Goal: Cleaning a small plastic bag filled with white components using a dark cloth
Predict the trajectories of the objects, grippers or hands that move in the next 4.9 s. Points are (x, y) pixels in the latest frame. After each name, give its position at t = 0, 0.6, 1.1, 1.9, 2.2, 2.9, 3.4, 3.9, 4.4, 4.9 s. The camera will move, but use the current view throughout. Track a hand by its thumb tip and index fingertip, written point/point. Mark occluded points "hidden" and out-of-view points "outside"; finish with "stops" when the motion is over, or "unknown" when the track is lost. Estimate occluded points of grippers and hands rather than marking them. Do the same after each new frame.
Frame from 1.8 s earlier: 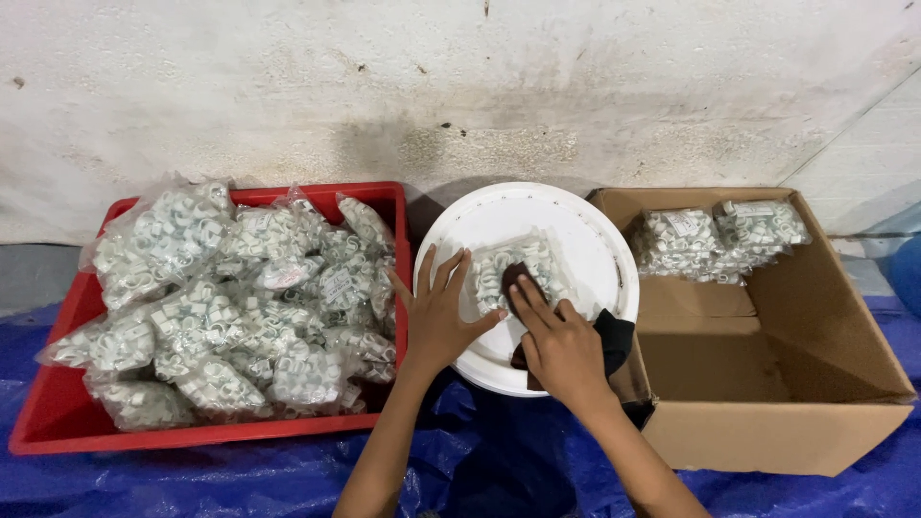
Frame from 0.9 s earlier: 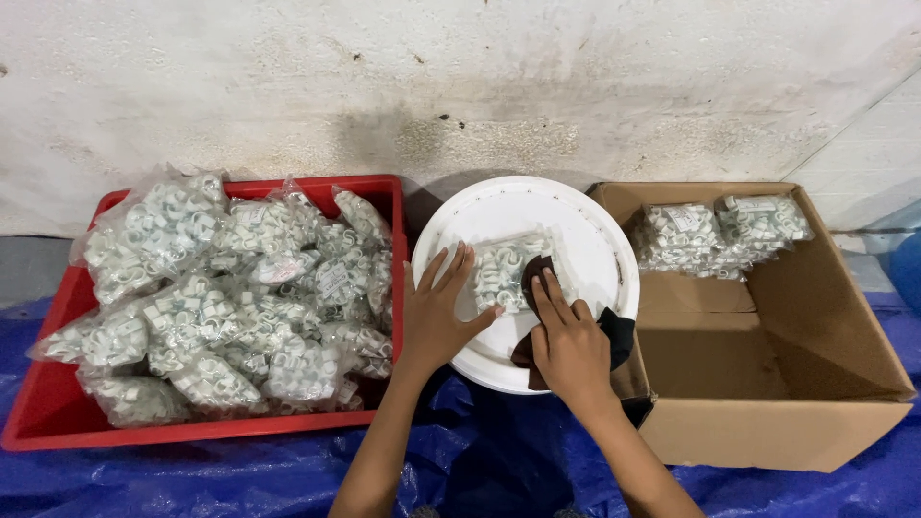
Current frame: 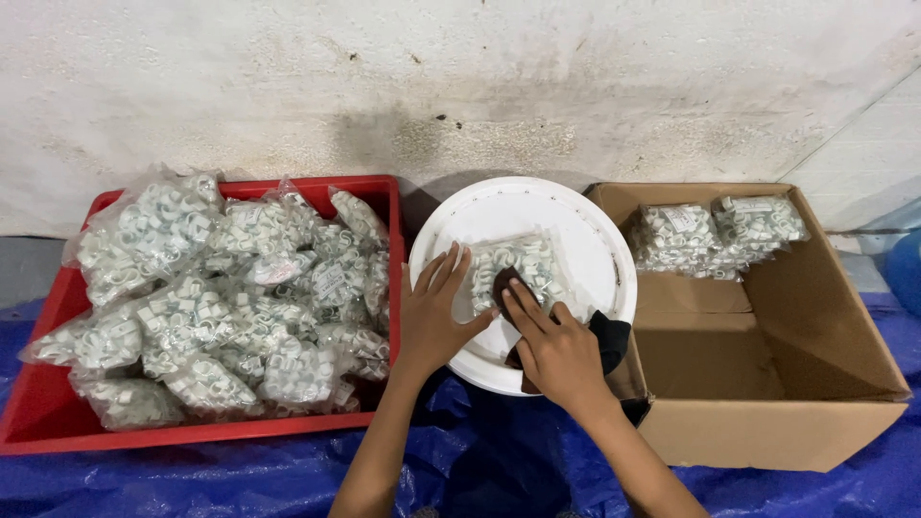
left hand: (498, 313)/(470, 249) (500, 310)/(484, 253) stops
right hand: (527, 330)/(502, 295) (541, 323)/(522, 282) (535, 325)/(514, 287) (542, 325)/(531, 283) (518, 331)/(491, 300) (536, 323)/(513, 285) (522, 329)/(499, 291) (520, 332)/(496, 294) (518, 333)/(490, 299) (530, 326)/(516, 284)

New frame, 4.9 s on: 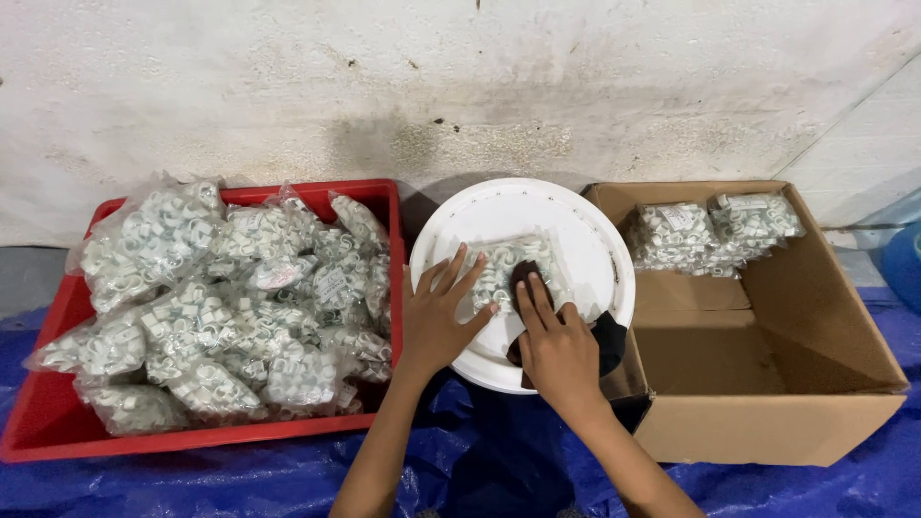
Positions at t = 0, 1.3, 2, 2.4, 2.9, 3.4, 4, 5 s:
right hand: (530, 325)/(516, 284) (536, 324)/(518, 283) (546, 318)/(535, 274) (512, 329)/(486, 295) (522, 330)/(499, 291) (523, 330)/(500, 291) (526, 330)/(501, 294) (530, 324)/(515, 283)

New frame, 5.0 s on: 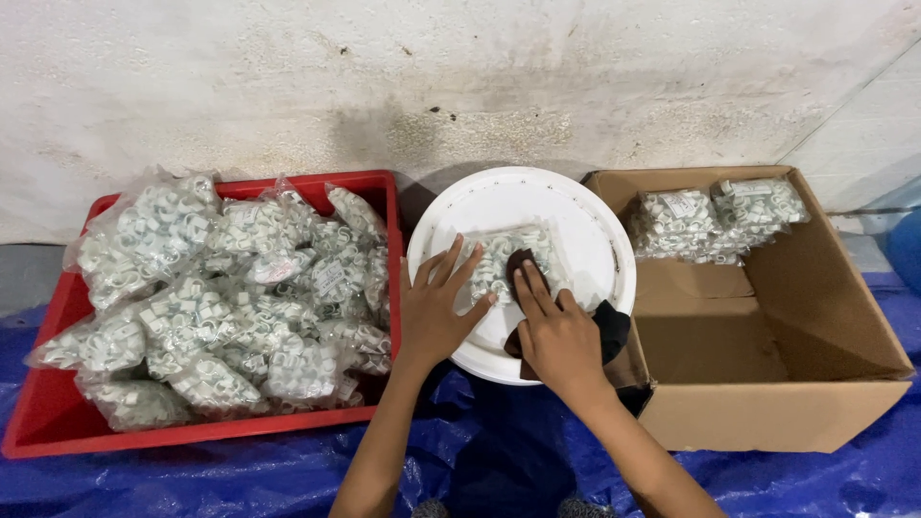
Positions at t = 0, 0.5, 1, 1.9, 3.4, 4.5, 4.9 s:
dark brown and black cloth: (571, 322) (566, 317) (566, 319) (577, 312) (587, 299) stops
left hand: (495, 296)/(483, 247) (495, 297)/(482, 246) (494, 298)/(483, 246) (473, 291)/(477, 251) (469, 235)/(460, 219) (458, 292)/(469, 281) (472, 310)/(485, 308)
right hand: (530, 313)/(513, 272) (550, 307)/(541, 266) (533, 316)/(515, 274) (549, 297)/(531, 258) (525, 234)/(536, 216) (553, 310)/(552, 318) (559, 307)/(555, 320)

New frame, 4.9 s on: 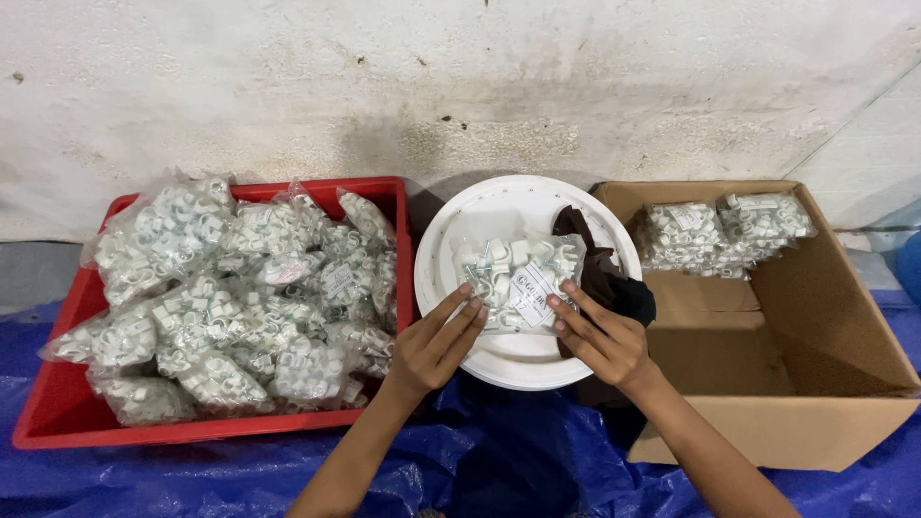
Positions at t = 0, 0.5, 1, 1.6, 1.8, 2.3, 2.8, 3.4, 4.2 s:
small clear bag of white components: (517, 282) (515, 257) (509, 224) (499, 257) (497, 256) (496, 255) (496, 256) (501, 260) (505, 263)
dark brown and black cloth: (603, 288) (603, 288) (603, 288) (603, 288) (603, 288) (588, 295) (577, 296) (575, 302) (564, 309)
left hand: (477, 314)/(490, 312) (483, 251)/(465, 221) (472, 229)/(464, 218) (468, 295)/(467, 300) (466, 295)/(462, 302) (469, 295)/(465, 302) (470, 297)/(466, 304) (485, 289)/(463, 234) (499, 306)/(478, 239)
right hand: (562, 313)/(558, 326) (555, 243)/(564, 223) (547, 233)/(550, 216) (595, 249)/(591, 237) (549, 257)/(572, 242) (599, 219)/(598, 229) (603, 223)/(599, 225) (543, 277)/(532, 258) (532, 293)/(518, 271)

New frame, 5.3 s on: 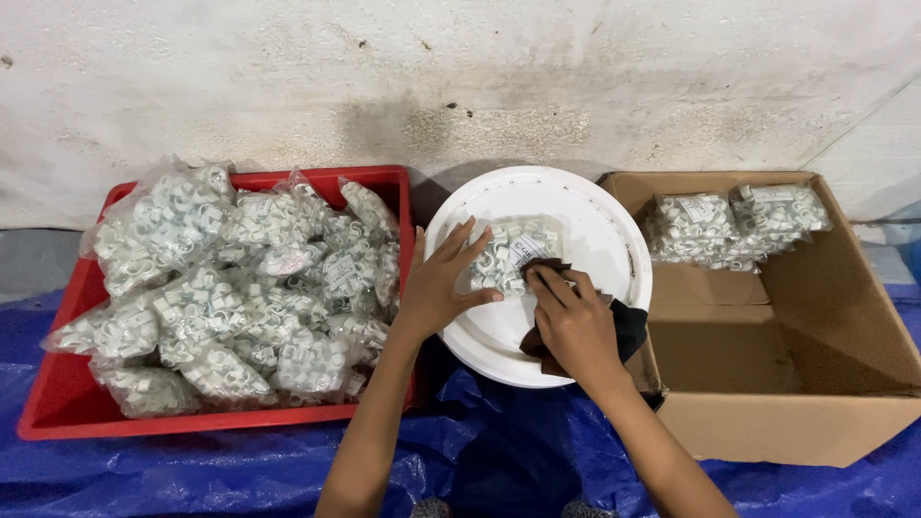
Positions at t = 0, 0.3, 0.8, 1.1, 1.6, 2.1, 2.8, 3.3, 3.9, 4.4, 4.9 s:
right hand: (544, 297)/(525, 276) (541, 299)/(525, 287) (507, 307)/(488, 300) (539, 296)/(524, 282) (544, 295)/(531, 277) (558, 288)/(548, 271) (565, 291)/(544, 266) (563, 288)/(543, 261) (558, 294)/(540, 265) (562, 301)/(543, 266) (573, 276)/(543, 247)

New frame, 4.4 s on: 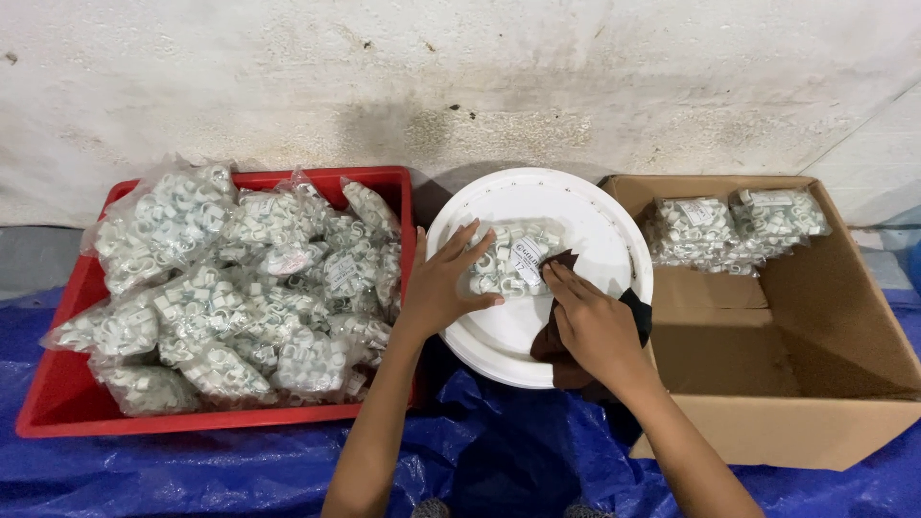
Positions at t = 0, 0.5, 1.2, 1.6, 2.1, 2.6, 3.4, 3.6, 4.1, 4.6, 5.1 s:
left hand: (504, 304)/(494, 234) (502, 304)/(496, 236) (505, 301)/(488, 228) (507, 302)/(475, 222) (502, 308)/(483, 229) stops
right hand: (565, 301)/(546, 267) (576, 277)/(546, 248) (574, 282)/(553, 252) (527, 300)/(504, 277) (552, 302)/(532, 270) (516, 308)/(495, 281) (541, 313)/(523, 281) (531, 313)/(511, 281) (514, 308)/(490, 280) (517, 304)/(496, 283) (528, 297)/(511, 279)

